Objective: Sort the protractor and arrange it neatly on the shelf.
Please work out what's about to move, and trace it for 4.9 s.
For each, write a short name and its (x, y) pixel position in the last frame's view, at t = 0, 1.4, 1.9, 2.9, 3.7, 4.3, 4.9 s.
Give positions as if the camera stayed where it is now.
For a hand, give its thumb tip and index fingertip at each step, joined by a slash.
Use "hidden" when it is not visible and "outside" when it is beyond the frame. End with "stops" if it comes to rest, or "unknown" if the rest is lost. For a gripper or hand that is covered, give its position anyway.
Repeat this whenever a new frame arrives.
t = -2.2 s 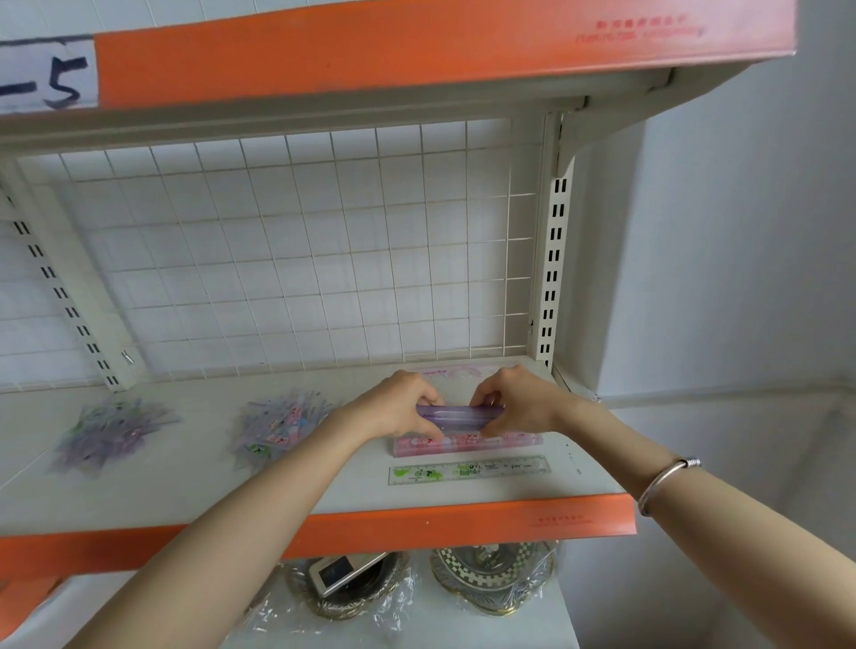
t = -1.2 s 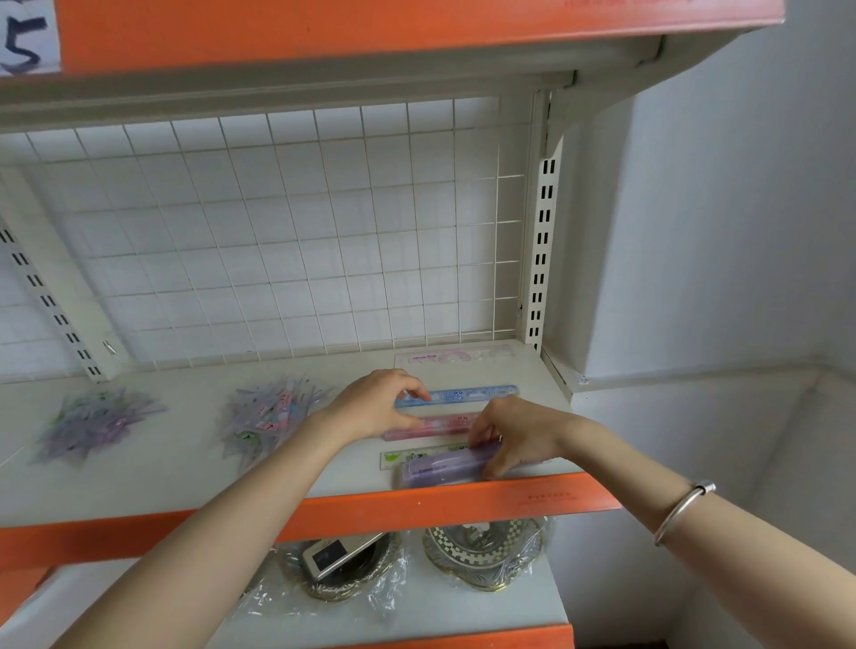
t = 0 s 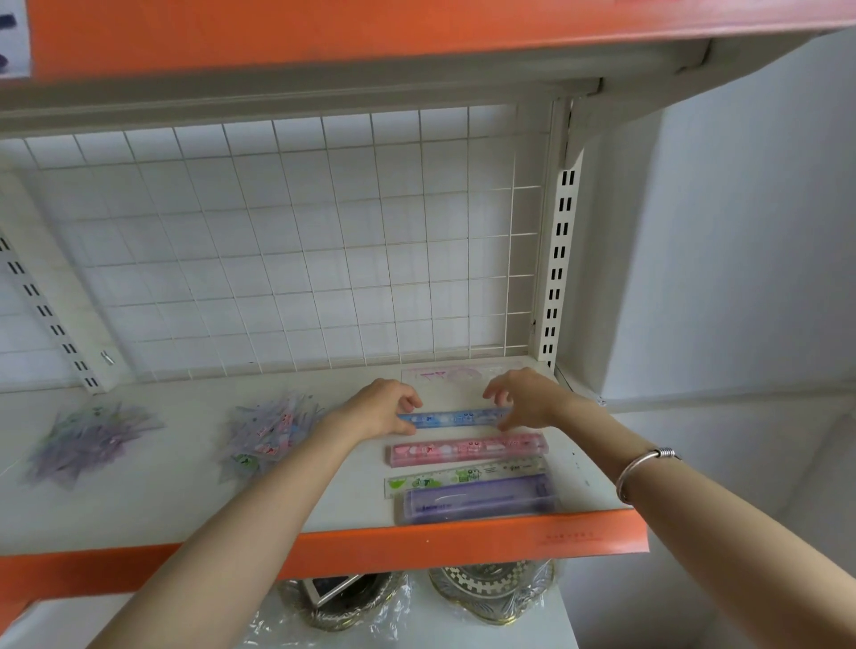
blue patterned rulers: (457, 419) (458, 396) (459, 391) (459, 387) (465, 394) stops
left hand: (415, 432)/(418, 404) (407, 404)/(409, 393) (395, 388)/(406, 382) (400, 385)/(411, 379) (416, 400)/(421, 388) (414, 401)/(419, 389) (409, 395)/(417, 388)
right hand: (498, 424)/(484, 392) (504, 396)/(502, 389) (528, 383)/(512, 385) (507, 391)/(494, 377) (521, 388)/(503, 383) (513, 397)/(500, 384) (513, 397)/(502, 382)

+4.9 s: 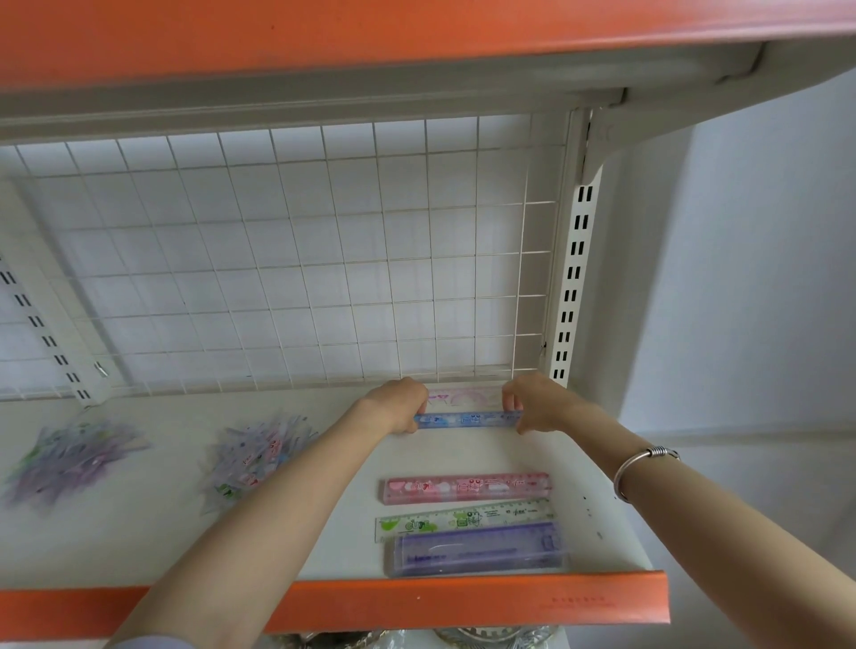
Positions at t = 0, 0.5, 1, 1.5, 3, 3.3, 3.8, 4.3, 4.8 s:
pink patterned rulers: (465, 488) (465, 488) (465, 488) (465, 488) (465, 488) (465, 488) (465, 488) (458, 487) (446, 486)
left hand: (409, 421)/(417, 412) (381, 390)/(408, 388) (376, 399)/(408, 390) (391, 402)/(406, 383) (411, 416)/(412, 396) (426, 429)/(426, 414) (421, 504)/(426, 460) (408, 500)/(416, 478) (409, 498)/(414, 472)
right hand: (520, 427)/(509, 410) (533, 399)/(513, 393) (533, 400)/(513, 392) (530, 404)/(511, 386) (518, 424)/(510, 398) (508, 430)/(500, 416) (513, 489)/(504, 466) (491, 499)/(482, 479) (467, 496)/(457, 474)

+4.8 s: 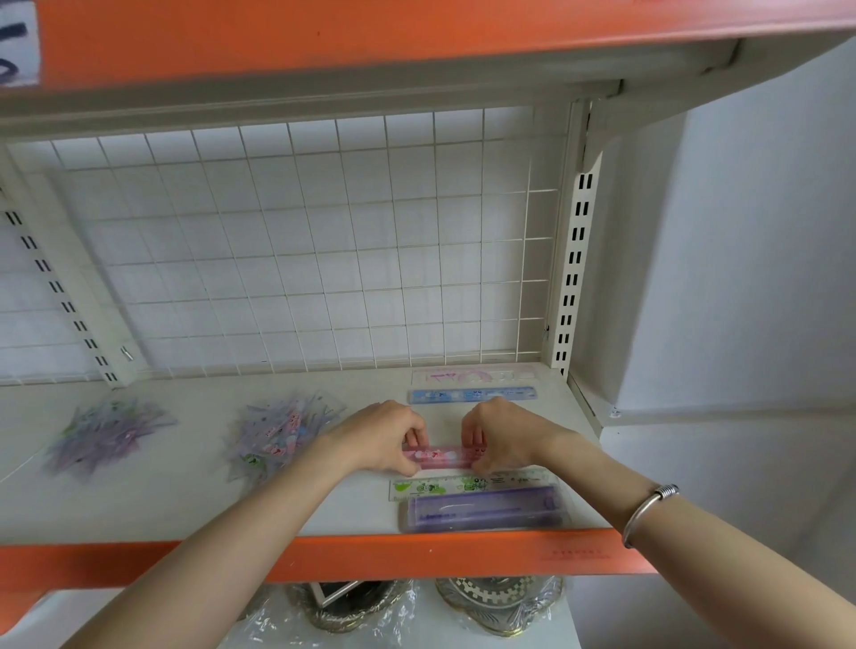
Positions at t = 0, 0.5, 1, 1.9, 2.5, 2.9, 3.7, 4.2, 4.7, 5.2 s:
pink patterned rulers: (455, 458) (461, 424) (458, 415) (477, 415) stops
left hand: (420, 467)/(424, 444) (385, 421)/(386, 413) (394, 423)/(400, 412) (396, 416)/(408, 415) (417, 421)/(415, 388) (416, 427)/(417, 407) (400, 415)/(410, 407) (402, 416)/(399, 399) (413, 430)/(409, 415) (423, 491)/(425, 465)
right hand: (474, 466)/(465, 446) (471, 431)/(466, 417) (472, 425)/(467, 407) (571, 415)/(564, 414) (542, 417)/(538, 396) (543, 418)/(533, 409) (563, 416)/(549, 412) (545, 420)/(541, 391) (529, 435)/(518, 407) (508, 484)/(504, 469)

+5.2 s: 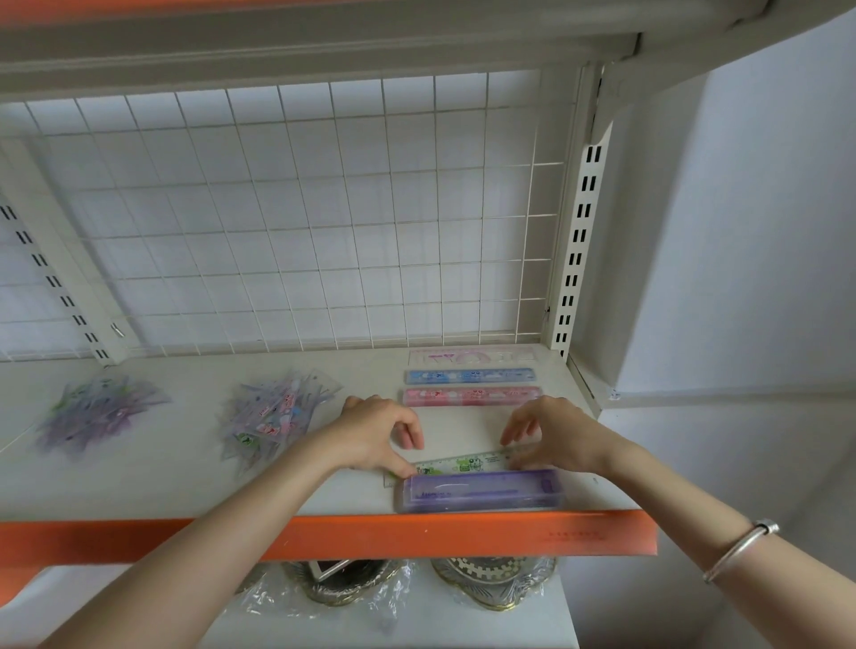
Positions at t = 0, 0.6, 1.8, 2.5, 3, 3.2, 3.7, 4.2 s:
stack of purple rulers: (481, 491) (481, 491) (481, 491) (481, 490) (471, 468) (471, 465) stops
clear ruler with green print: (467, 464) (463, 428) (467, 424) (474, 425) stops
left hand: (419, 472)/(421, 446) (417, 431)/(410, 419) (416, 426)/(413, 424) (438, 504)/(449, 469) (440, 491)/(445, 454) (438, 492)/(438, 455) (422, 493)/(416, 463) (415, 481)/(411, 457)
right hand: (505, 465)/(501, 451) (515, 434)/(515, 425) (515, 428)/(512, 419) (524, 498)/(505, 474) (519, 486)/(508, 455) (515, 482)/(510, 451) (526, 474)/(519, 457) (545, 476)/(525, 444)

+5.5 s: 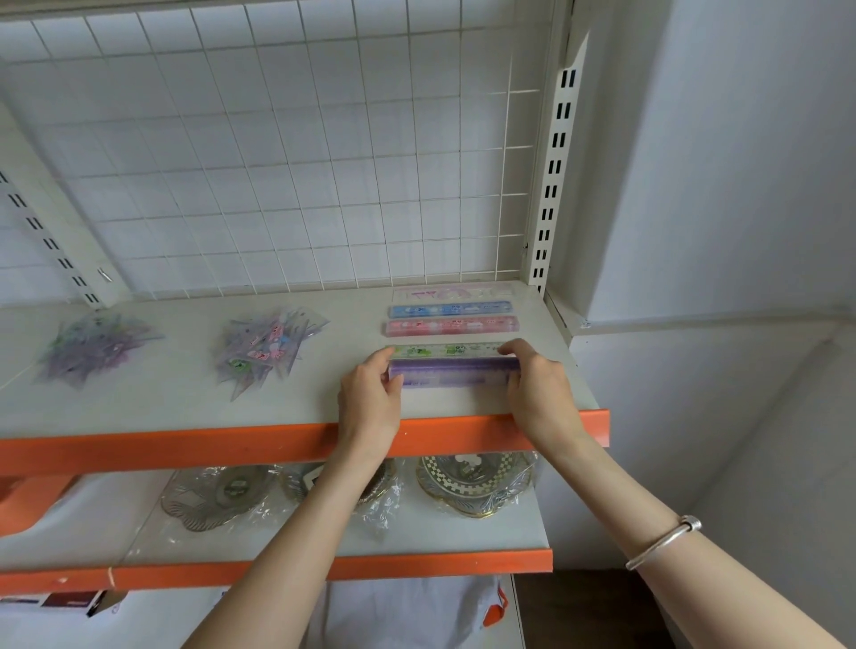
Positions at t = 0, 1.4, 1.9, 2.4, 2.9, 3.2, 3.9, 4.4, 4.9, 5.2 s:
left hand: (394, 374)/(389, 344) (399, 395)/(413, 366) (396, 396)/(408, 348) (390, 395)/(390, 348) (383, 394)/(385, 352) (385, 396)/(395, 359) (384, 394)/(387, 371) (388, 394)/(389, 369) (361, 347)/(356, 347) (305, 329)/(304, 325)
right hand: (528, 374)/(504, 348) (513, 388)/(486, 356) (509, 390)/(485, 361) (502, 393)/(480, 359) (500, 391)/(478, 360) (498, 390)/(478, 360) (499, 388)/(488, 364) (495, 386)/(486, 362) (440, 349)/(453, 349) (391, 340)/(404, 338)

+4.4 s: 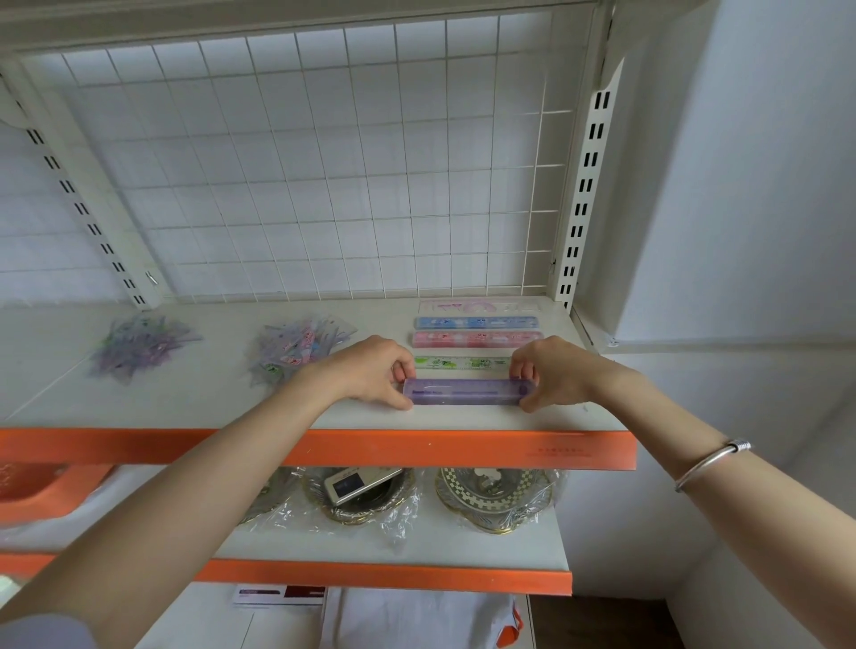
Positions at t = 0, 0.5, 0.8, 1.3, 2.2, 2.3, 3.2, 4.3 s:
pile of clear triangle set squares: (296, 348) (296, 348) (296, 348) (296, 348) (275, 350) (268, 352) (195, 349) (179, 350)
pile of clear protractors: (142, 344) (142, 344) (142, 344) (142, 344) (142, 344) (142, 344) (29, 331) outside
left hand: (413, 404)/(415, 379) (389, 356)/(384, 357) (336, 337)/(335, 333) (268, 340)/(273, 324) (267, 341)/(270, 317) (259, 339)/(262, 318) (185, 335)/(199, 319) (168, 331)/(175, 307)
right hand: (520, 402)/(511, 377) (466, 362)/(479, 363) (418, 351)/(431, 349) (321, 334)/(330, 324) (272, 340)/(293, 336) (262, 339)/(282, 335) (192, 334)/(217, 333) (189, 336)/(204, 330)

